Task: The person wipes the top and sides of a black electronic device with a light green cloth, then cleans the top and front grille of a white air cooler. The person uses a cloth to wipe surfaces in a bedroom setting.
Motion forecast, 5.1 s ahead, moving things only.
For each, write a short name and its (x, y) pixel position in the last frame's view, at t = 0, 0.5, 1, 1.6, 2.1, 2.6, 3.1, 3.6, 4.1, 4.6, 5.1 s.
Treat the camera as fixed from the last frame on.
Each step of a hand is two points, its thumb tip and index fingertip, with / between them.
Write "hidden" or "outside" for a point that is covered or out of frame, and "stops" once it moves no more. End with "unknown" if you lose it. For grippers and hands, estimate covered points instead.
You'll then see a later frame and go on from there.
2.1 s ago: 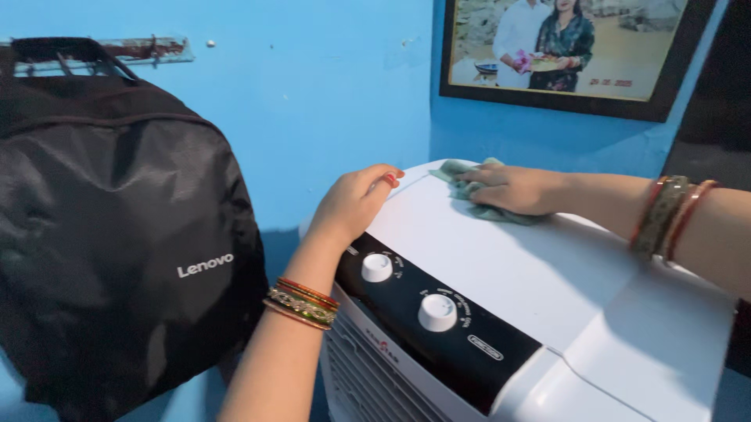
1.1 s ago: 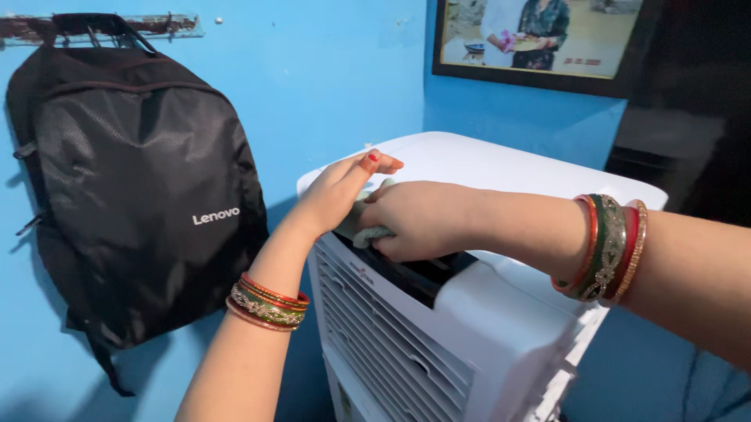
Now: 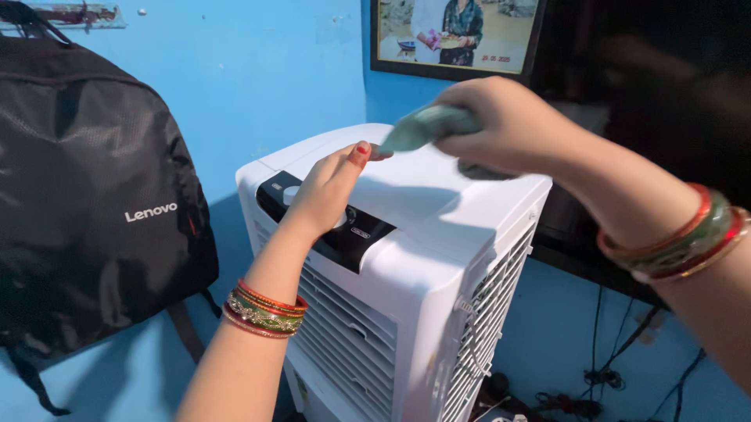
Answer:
light green cloth: (440, 129) (468, 156) (407, 166) (365, 209) (367, 237) (420, 275) (575, 166) (520, 147) (521, 160) (448, 214) (380, 252)
left hand: (362, 145)/(384, 156) (361, 141)/(397, 149) (353, 137)/(393, 142) (353, 142)/(385, 146) (368, 150)/(393, 159) (377, 156)/(396, 165) (387, 161)/(403, 167) (391, 167)/(401, 171) (390, 165)/(402, 173) (385, 164)/(401, 170) (381, 158)/(398, 164)
right hand: (446, 150)/(439, 130) (469, 170)/(457, 156) (418, 192)/(394, 172) (379, 247)/(343, 215) (393, 294)/(354, 270) (406, 345)/(397, 315) (568, 141)/(571, 133) (525, 151)/(520, 137) (530, 172)/(515, 162) (459, 245)/(440, 228) (404, 264)/(386, 248)

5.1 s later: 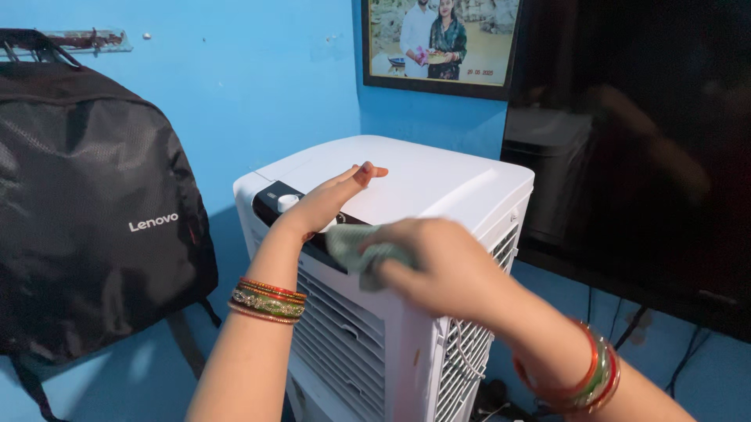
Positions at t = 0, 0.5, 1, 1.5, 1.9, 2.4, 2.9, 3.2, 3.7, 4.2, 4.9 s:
light green cloth: (366, 253) (390, 334) (366, 240) (408, 335) (433, 321) (453, 300) outside outside outside outside outside
left hand: (367, 166)/(385, 173) (370, 169)/(389, 180) (371, 171)/(394, 180) (368, 172)/(391, 174) (365, 173)/(377, 165) (379, 337)/(384, 284) outside outside outside outside outside
right hand: (389, 263)/(372, 250) (328, 417)/(326, 392) (376, 272)/(365, 240) (366, 394)/(364, 365) (472, 360)/(449, 329) (434, 332)/(433, 318) outside outside outside outside outside

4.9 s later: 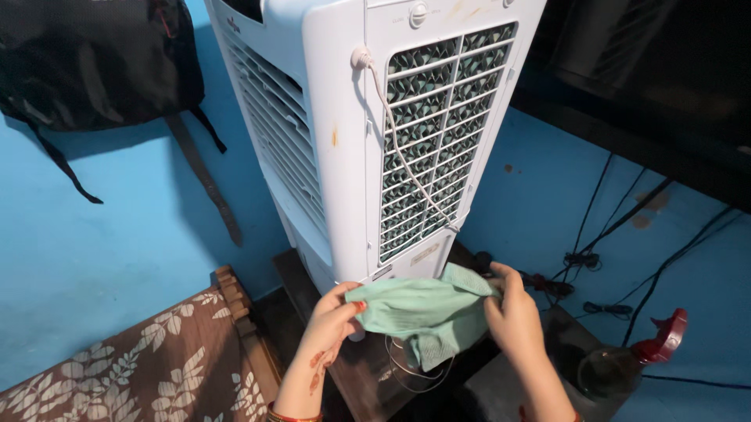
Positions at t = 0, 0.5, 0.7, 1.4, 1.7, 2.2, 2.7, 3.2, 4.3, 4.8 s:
light green cloth: (425, 312) (419, 333) (413, 318) (422, 310) (428, 309) (432, 295) (427, 303) (421, 317) (425, 295) (448, 229)
left hand: (362, 301)/(367, 288) (353, 297)/(390, 305) (364, 317)/(378, 298) (363, 321)/(366, 286) (358, 317)/(359, 285) (351, 298)/(365, 283) (356, 281)/(364, 280) (428, 298)/(427, 287) (398, 271)/(395, 261) (441, 252)/(432, 218)
right hand: (491, 297)/(498, 267) (498, 278)/(476, 284) (504, 272)/(494, 287) (499, 282)/(492, 282) (508, 293)/(505, 269) (516, 282)/(515, 263) (497, 266)/(491, 269) (433, 291)/(430, 284) (442, 284)/(443, 272) (457, 270)/(452, 246)

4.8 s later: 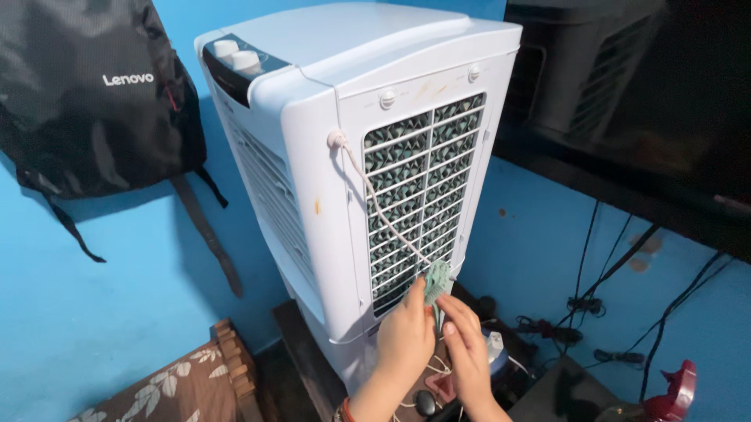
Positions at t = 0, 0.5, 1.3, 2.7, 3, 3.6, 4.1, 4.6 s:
light green cloth: (437, 284) (524, 169) (392, 62) (272, 99) (274, 105) (297, 114) (369, 247) (411, 234)
white air cooler: (358, 182) (358, 182) (358, 182) (373, 180) (362, 191) (367, 204) (378, 203) (382, 199)
left hand: (430, 308)/(420, 274) (455, 173)/(444, 139) (307, 46)/outside (203, 64)/(228, 84) (197, 64)/(215, 74) (218, 116)/(195, 104) (256, 195)/(234, 199) (258, 221)/(218, 205)
right hand: (448, 325)/(443, 300) (508, 186)/(539, 158) (419, 99)/(399, 63) (286, 135)/(261, 110) (297, 135)/(275, 114) (319, 122)/(301, 125) (326, 268)/(362, 251) (352, 270)/(408, 237)

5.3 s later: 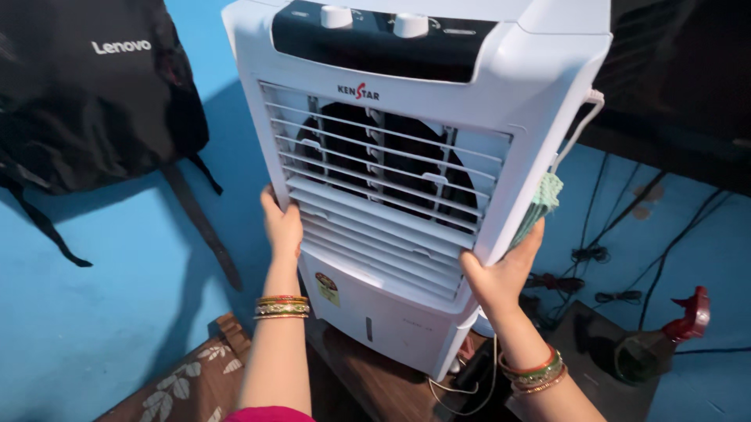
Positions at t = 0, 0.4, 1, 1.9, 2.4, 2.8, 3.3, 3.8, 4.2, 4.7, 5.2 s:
light green cloth: (539, 204) (512, 224) (516, 228) (552, 221) (582, 198) (585, 205) (588, 214) (706, 158) (591, 21) (407, 59) outside
white air cooler: (399, 176) (385, 184) (387, 178) (405, 202) (415, 211) (427, 212) (425, 210) (470, 157) stops
left hand: (293, 199)/(275, 182) (289, 199)/(276, 176) (283, 196)/(278, 175) (295, 212)/(284, 193) (314, 233)/(296, 216) (329, 258)/(298, 242) (333, 265)/(296, 248) (385, 206)/(355, 163) (407, 80)/(375, 26) (369, 84)/(351, 7) outside
right hand: (471, 251)/(535, 207) (439, 267)/(516, 234) (442, 264)/(520, 236) (481, 259)/(544, 222) (516, 242)/(566, 201) (538, 241)/(572, 196) (557, 245)/(581, 208) (657, 185)/(721, 160) (627, 63)/(622, 9) (428, 102)/(415, 50) outside

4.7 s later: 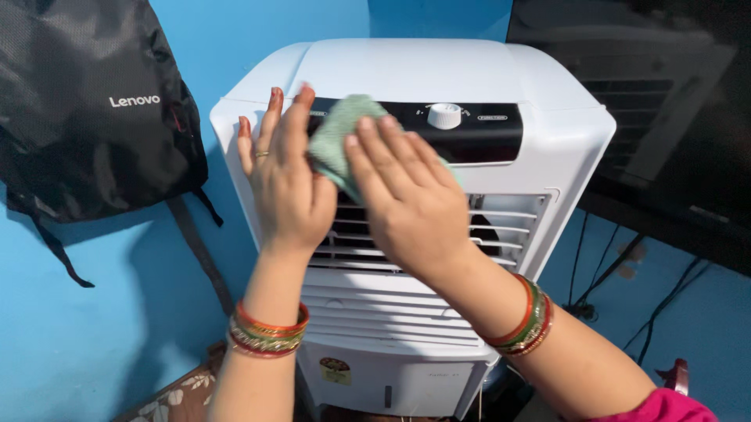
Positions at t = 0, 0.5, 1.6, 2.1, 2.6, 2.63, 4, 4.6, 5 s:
light green cloth: (350, 141) outside (379, 96) (291, 119) (372, 195) (387, 197) (523, 93) (447, 79) (357, 82)
left hand: (324, 155)/(305, 92) (293, 70)/(297, 34) outside outside (244, 23)/(291, 44) (254, 26)/(297, 47) (354, 54)/(367, 47) (349, 39)/(353, 38) (309, 5)/(320, 1)
right hand: (372, 177)/(355, 134) (545, 2)/outside (330, 80)/(343, 51) (243, 161)/(206, 99) (298, 223)/(282, 188) (314, 226)/(290, 200) (479, 65)/(499, 59) (406, 60)/(422, 70) (331, 61)/(339, 61)

